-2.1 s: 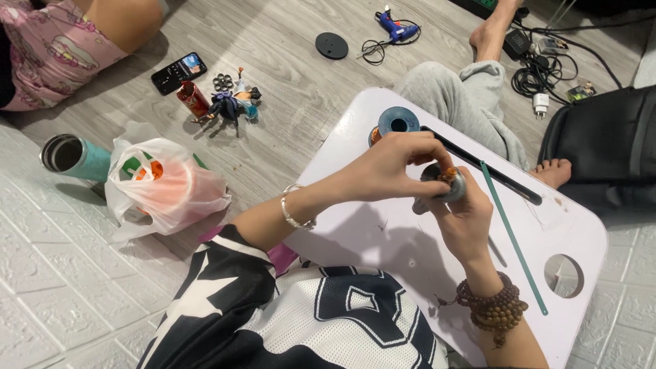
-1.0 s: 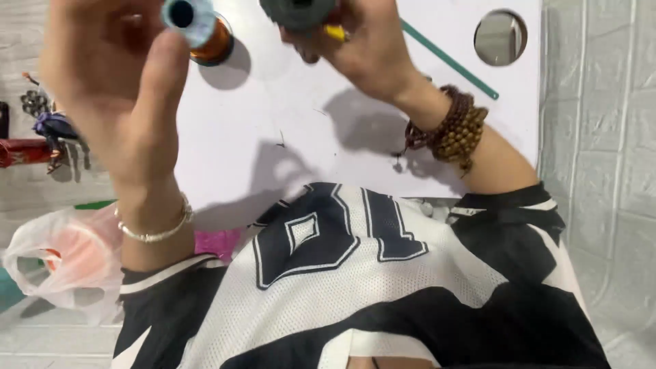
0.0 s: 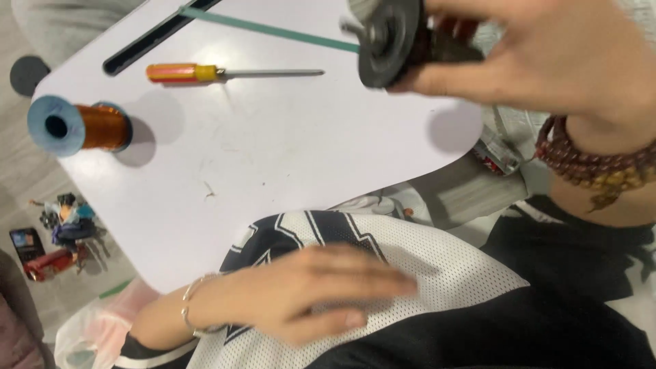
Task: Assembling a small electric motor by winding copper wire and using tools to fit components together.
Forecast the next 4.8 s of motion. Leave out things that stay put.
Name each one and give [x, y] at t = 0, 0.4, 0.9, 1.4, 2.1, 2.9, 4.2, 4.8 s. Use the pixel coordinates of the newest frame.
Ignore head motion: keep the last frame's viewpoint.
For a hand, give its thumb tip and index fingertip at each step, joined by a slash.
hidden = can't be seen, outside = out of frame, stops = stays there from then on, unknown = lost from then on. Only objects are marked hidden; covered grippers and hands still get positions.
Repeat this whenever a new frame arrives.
motor rotor with black fan disc: [415, 43] [439, 34] [398, 52] [391, 52] [386, 51] [391, 51] [129, 127] [155, 125]
left hand: [366, 317]/[410, 293] [456, 279]/[434, 275] [301, 315]/[341, 290] [432, 287]/[482, 271] [512, 203]/[491, 165] [428, 218]/[424, 226] [33, 162]/[6, 150] [66, 181]/[39, 181]
right hand: [402, 93]/[397, 47] [413, 70]/[430, 48] [381, 83]/[408, 63] [371, 65]/[385, 63] [348, 66]/[361, 60] [364, 63]/[390, 61] [147, 150]/[133, 137] [169, 147]/[156, 139]

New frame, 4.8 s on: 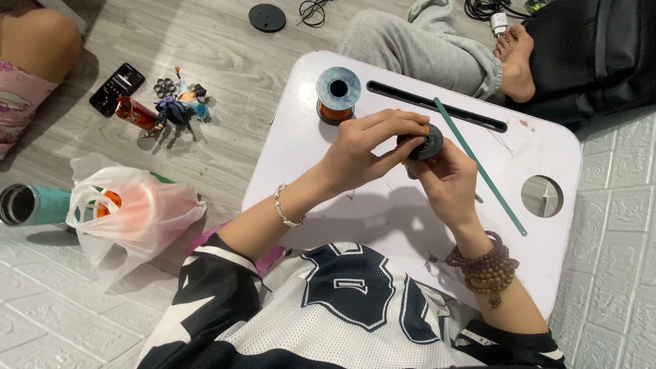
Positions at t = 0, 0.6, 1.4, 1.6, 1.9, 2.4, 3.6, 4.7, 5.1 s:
motor rotor with black fan disc: [422, 145] [418, 149] [428, 152] [430, 153] [425, 157] [456, 134] [431, 159] [425, 157] [425, 157]
small copper wire coil: [425, 130] [421, 136] [435, 144] [438, 150] [415, 193] [387, 246] hidden hidden hidden
left hand: [419, 139]/[426, 131] [426, 146]/[430, 110] [435, 159]/[446, 119] [437, 164]/[447, 115] [421, 178]/[419, 105] [379, 233]/[385, 224] [407, 219]/[414, 215] [406, 168]/[409, 167] [406, 166]/[408, 166]
right hand: [410, 158]/[412, 149] [405, 162]/[411, 145] [409, 159]/[424, 135] [409, 160]/[422, 141] [418, 159]/[425, 150] [435, 143]/[444, 140] [416, 170]/[432, 159] [411, 173]/[412, 170] [410, 170]/[409, 169]

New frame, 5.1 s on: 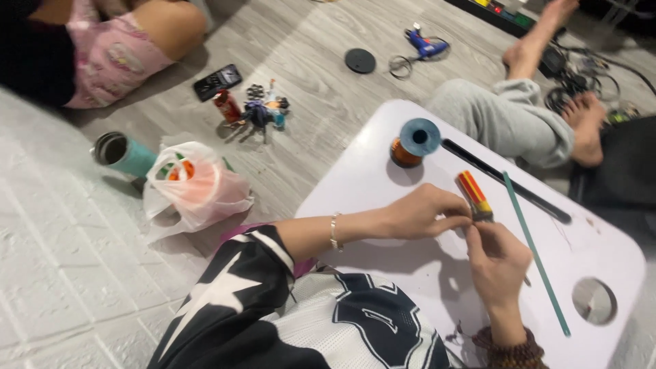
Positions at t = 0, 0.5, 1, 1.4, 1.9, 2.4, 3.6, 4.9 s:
left hand: [467, 223]/[468, 224] [471, 225]/[489, 213] [472, 220]/[479, 217] [469, 222]/[473, 221] [467, 223]/[470, 223] [467, 224]/[471, 223] [467, 229]/[469, 228] [464, 232]/[459, 232]
right hand: [468, 228]/[467, 228] [476, 227]/[473, 229] [482, 225]/[481, 221] [476, 226]/[476, 226] [476, 229]/[476, 232] [476, 230]/[477, 232] [472, 230]/[469, 236] [470, 237]/[470, 240]

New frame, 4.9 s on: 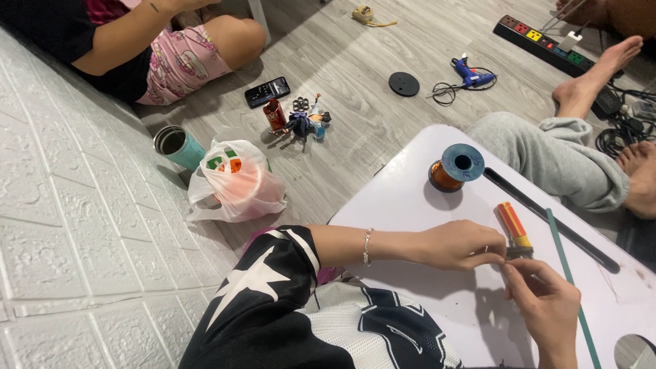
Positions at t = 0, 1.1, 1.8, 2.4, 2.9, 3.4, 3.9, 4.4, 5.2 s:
left hand: [500, 260]/[495, 261] [507, 252]/[506, 257] [502, 252]/[505, 251] [505, 247]/[507, 250] [510, 253]/[517, 251] [505, 251]/[509, 250] [506, 251]/[507, 253] [503, 247]/[504, 249] [506, 242]/[505, 246]
right hand: [507, 267]/[505, 270] [511, 259]/[508, 258] [509, 257]/[505, 257] [503, 257]/[498, 255] [509, 256]/[507, 254] [505, 257]/[505, 255] [501, 257]/[502, 256] [506, 253]/[503, 252] [497, 251]/[496, 251]

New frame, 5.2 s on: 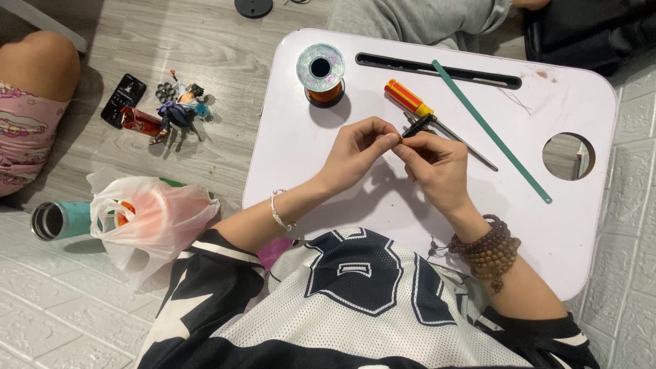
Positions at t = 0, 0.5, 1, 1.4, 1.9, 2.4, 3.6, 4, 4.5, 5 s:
motor rotor with black fan disc: [419, 129] [427, 141] [428, 134] [427, 135] [410, 138] stops
small copper wire coil: [400, 139] [385, 119] [390, 121] [390, 121] [405, 115] [417, 127] [407, 134] [403, 136] [402, 140] [344, 131]
left hand: [396, 135]/[399, 138] [380, 115]/[384, 116] [386, 123]/[391, 109] [385, 123]/[389, 113] [399, 124]/[406, 111] [407, 129]/[420, 119] [407, 143]/[413, 123] [409, 145]/[407, 127] [406, 152]/[406, 133] [412, 155]/[412, 134]
right hand: [396, 147]/[394, 147] [428, 136]/[443, 117] [416, 151]/[429, 137] [406, 150]/[412, 136] [395, 152]/[404, 135] [396, 157]/[403, 140] [396, 158]/[400, 137] [395, 158]/[400, 142] stops

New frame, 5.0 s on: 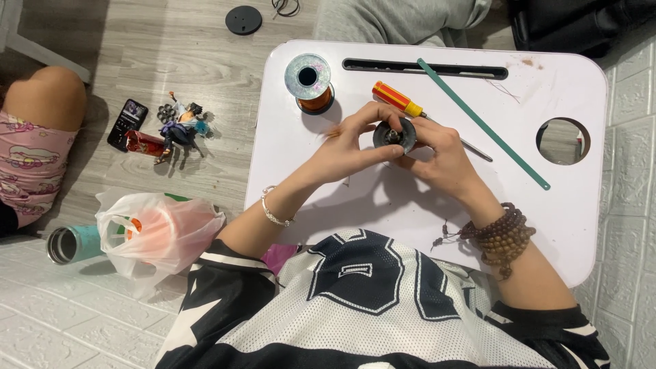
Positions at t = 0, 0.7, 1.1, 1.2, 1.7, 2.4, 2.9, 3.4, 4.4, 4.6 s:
motor rotor with black fan disc: [396, 137] [407, 134] [412, 131] [412, 130] [412, 134] [383, 156] [382, 157] [379, 156] [385, 168] [389, 168]
small copper wire coil: [332, 132] hidden hidden hidden hidden hidden hidden hidden [357, 107] [369, 93]
left hand: [400, 149]/[399, 129] [314, 164]/[313, 156] [297, 260]/[287, 258] [308, 257]/[297, 257] [308, 259]/[306, 265] [258, 316]/[274, 304] [256, 282]/[249, 269] [282, 275]/[287, 273] [343, 132]/[335, 135] [340, 133]/[335, 130]
right hand: [388, 155]/[392, 139] [392, 154]/[394, 137] [394, 148]/[394, 130] [393, 146]/[394, 129] [393, 150]/[395, 136] [388, 163]/[378, 145] [386, 162]/[379, 143] [380, 161]/[376, 142] [391, 183]/[389, 157] [395, 184]/[393, 157]

